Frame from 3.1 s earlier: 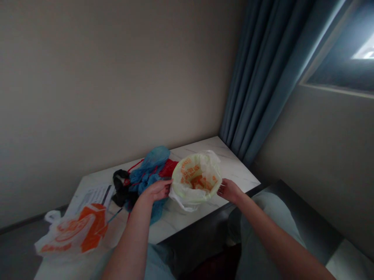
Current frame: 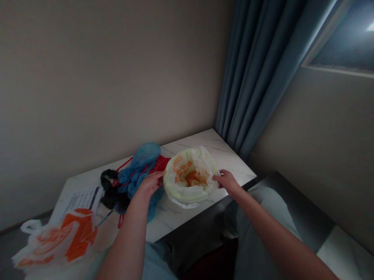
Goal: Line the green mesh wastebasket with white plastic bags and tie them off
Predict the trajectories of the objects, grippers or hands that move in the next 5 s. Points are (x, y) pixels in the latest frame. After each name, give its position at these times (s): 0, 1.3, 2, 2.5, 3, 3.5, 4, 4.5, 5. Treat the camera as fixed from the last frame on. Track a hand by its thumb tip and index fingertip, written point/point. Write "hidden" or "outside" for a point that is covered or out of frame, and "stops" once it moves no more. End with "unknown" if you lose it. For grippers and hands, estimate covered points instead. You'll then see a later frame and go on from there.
white plastic bag with orange print: (191, 177) (191, 178) (188, 184) (191, 184) (191, 185) (190, 190) (190, 190) (190, 185) (195, 182)
green mesh wastebasket: (191, 179) (191, 180) (188, 185) (191, 186) (191, 186) (191, 191) (190, 192) (190, 188) (195, 184)
left hand: (168, 172)/(166, 173) (168, 184)/(165, 188) (161, 175)/(161, 177) (165, 170)/(163, 169) (167, 186)/(168, 187) (169, 198)/(170, 196) (170, 198)/(165, 204) (158, 178)/(159, 184) (173, 190)/(171, 193)
right hand: (212, 177)/(216, 175) (213, 170)/(214, 172) (210, 188)/(210, 192) (217, 196)/(225, 205) unknown

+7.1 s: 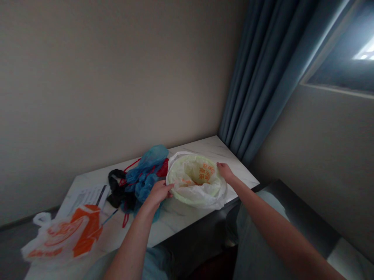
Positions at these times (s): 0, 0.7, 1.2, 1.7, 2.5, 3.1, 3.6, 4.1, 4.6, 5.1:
white plastic bag with orange print: (196, 180) (199, 185) (198, 186) (199, 182) (201, 179) (199, 172) (196, 190) (198, 195) stops
green mesh wastebasket: (196, 181) (200, 188) stops
left hand: (176, 184)/(175, 185) (185, 196)/(181, 208) (170, 174)/(167, 175) (166, 166)/(169, 171) (172, 174)/(176, 176) (153, 165)/(156, 162) (186, 175)/(191, 175) (197, 181)/(199, 179) (196, 173)/(194, 169) (195, 179)/(198, 176)
right hand: (216, 162)/(213, 167) (215, 156)/(217, 162) (226, 172)/(225, 176) (230, 174)/(234, 182) (241, 153)/(241, 153) (248, 152)/(245, 155) (204, 174)/(199, 163) (197, 179)/(191, 172) (198, 174)/(196, 178) (195, 178)/(194, 169)

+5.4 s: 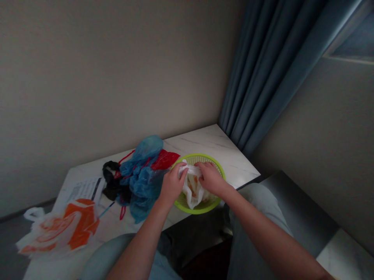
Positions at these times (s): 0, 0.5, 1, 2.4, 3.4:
white plastic bag with orange print: (193, 186) (196, 187) (193, 184) (195, 176) (195, 173)
left hand: (188, 170)/(187, 164) (194, 172)/(194, 178) (187, 168)/(188, 173) (175, 166)/(173, 163) (188, 172)/(188, 168)
right hand: (201, 176)/(194, 168) (206, 169)/(197, 166) (196, 170)/(198, 160) (210, 165)/(210, 170) (190, 181)/(183, 173)

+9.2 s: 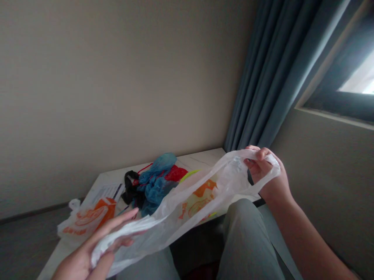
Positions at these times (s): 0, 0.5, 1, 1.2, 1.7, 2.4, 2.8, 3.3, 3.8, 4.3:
white plastic bag with orange print: (196, 201) (203, 192) (202, 190) (202, 191) (206, 190) (202, 191) (202, 189) (201, 187) (201, 189) (202, 187)
right hand: (254, 155)/(260, 161) (245, 161)/(247, 164) (223, 174)/(222, 175) (220, 176)/(217, 176) (220, 155)/(218, 157) (219, 176)/(217, 175) (215, 174)/(217, 176) (213, 169)/(215, 174) (217, 179)/(214, 177) (220, 195)/(218, 183)

